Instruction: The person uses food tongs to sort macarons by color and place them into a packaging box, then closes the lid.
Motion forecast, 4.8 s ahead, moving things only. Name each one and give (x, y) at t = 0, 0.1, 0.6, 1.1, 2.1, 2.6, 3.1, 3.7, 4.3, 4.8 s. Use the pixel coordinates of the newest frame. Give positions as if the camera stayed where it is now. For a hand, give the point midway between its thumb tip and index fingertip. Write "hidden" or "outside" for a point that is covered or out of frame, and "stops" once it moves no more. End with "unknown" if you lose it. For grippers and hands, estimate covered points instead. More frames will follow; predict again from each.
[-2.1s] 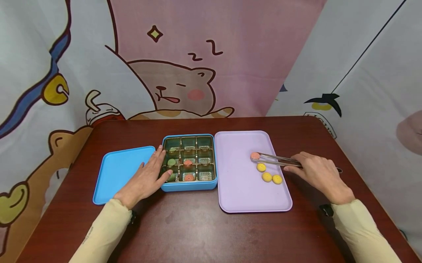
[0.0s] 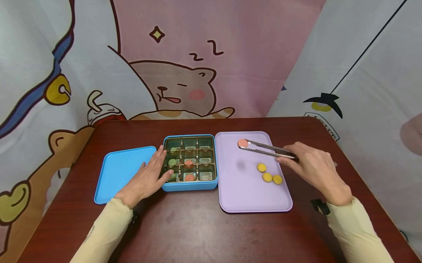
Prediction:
metal food tongs: (282, 153) (281, 152) (274, 149) (266, 145) (242, 140) (233, 140) (225, 140) (219, 140) (215, 138) (214, 140)
pink macaron: (243, 143) (241, 142) (234, 139) (226, 137) (204, 136) (196, 138) (190, 140) (189, 141) (188, 142) (189, 148)
right hand: (286, 158) (285, 157) (278, 154) (271, 150) (246, 145) (237, 144) (230, 144) (226, 144) (223, 144) (221, 145)

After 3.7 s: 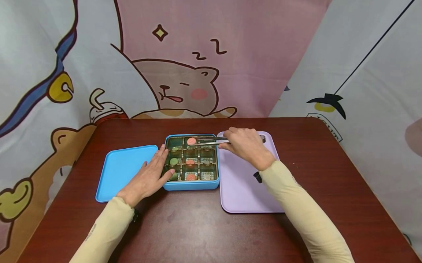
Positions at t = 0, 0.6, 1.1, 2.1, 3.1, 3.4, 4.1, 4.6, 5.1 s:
metal food tongs: (222, 140) (217, 138) (216, 139) (240, 145) (267, 158) (277, 160) (298, 161) (306, 166) (304, 167)
right hand: (228, 144) (225, 144) (223, 145) (243, 149) (274, 163) (284, 164) (306, 166) (310, 170) (310, 171)

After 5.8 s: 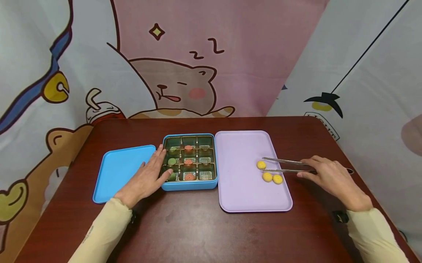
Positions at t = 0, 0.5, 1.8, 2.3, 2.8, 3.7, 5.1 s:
metal food tongs: (300, 167) (297, 167) (296, 168) (297, 168) (298, 166) (296, 162) (272, 153)
yellow macaron: (261, 165) (261, 165) (262, 164) (262, 162) (262, 158) (258, 151) (233, 146)
right hand: (305, 171) (303, 172) (302, 172) (303, 173) (305, 171) (302, 167) (279, 159)

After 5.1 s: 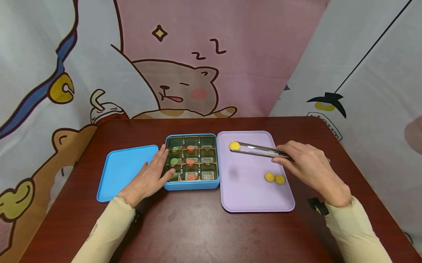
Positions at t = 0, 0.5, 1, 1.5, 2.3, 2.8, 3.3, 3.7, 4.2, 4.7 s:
metal food tongs: (274, 153) (264, 153) (255, 153) (249, 158) (245, 163) (241, 164) (236, 164) (235, 163) (253, 162) (286, 161)
yellow macaron: (235, 146) (226, 148) (217, 150) (211, 157) (209, 166) (208, 170) (207, 173) (207, 174) (210, 176) (210, 176)
right hand: (281, 159) (272, 158) (263, 159) (256, 161) (252, 166) (248, 167) (244, 167) (242, 167) (259, 165) (293, 168)

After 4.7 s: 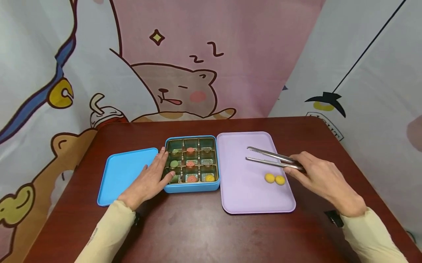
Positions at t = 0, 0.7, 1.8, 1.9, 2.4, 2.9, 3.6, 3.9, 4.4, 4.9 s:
metal food tongs: (286, 161) (310, 176) (309, 171) (310, 171) (308, 171) (308, 171) (308, 169) (307, 167) (304, 164) (300, 160)
yellow macaron: (270, 178) (270, 178) (269, 171) (270, 170) (270, 167) (271, 167) (269, 162) (268, 159) (264, 155) (260, 151)
right hand: (293, 168) (314, 181) (315, 176) (315, 175) (314, 175) (313, 177) (312, 174) (311, 172) (308, 169) (305, 165)

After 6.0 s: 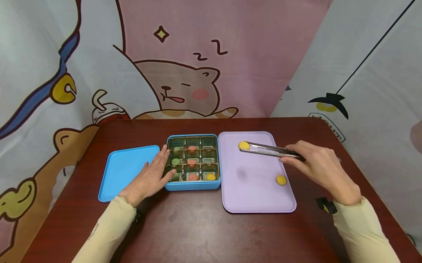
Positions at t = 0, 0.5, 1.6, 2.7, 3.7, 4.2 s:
metal food tongs: (284, 153) (275, 149) (255, 146) (245, 149) (237, 148) (234, 150)
yellow macaron: (244, 146) (235, 144) (216, 146) (210, 153) (207, 156) (207, 161)
right hand: (289, 159) (279, 155) (260, 151) (250, 154) (244, 153) (242, 155)

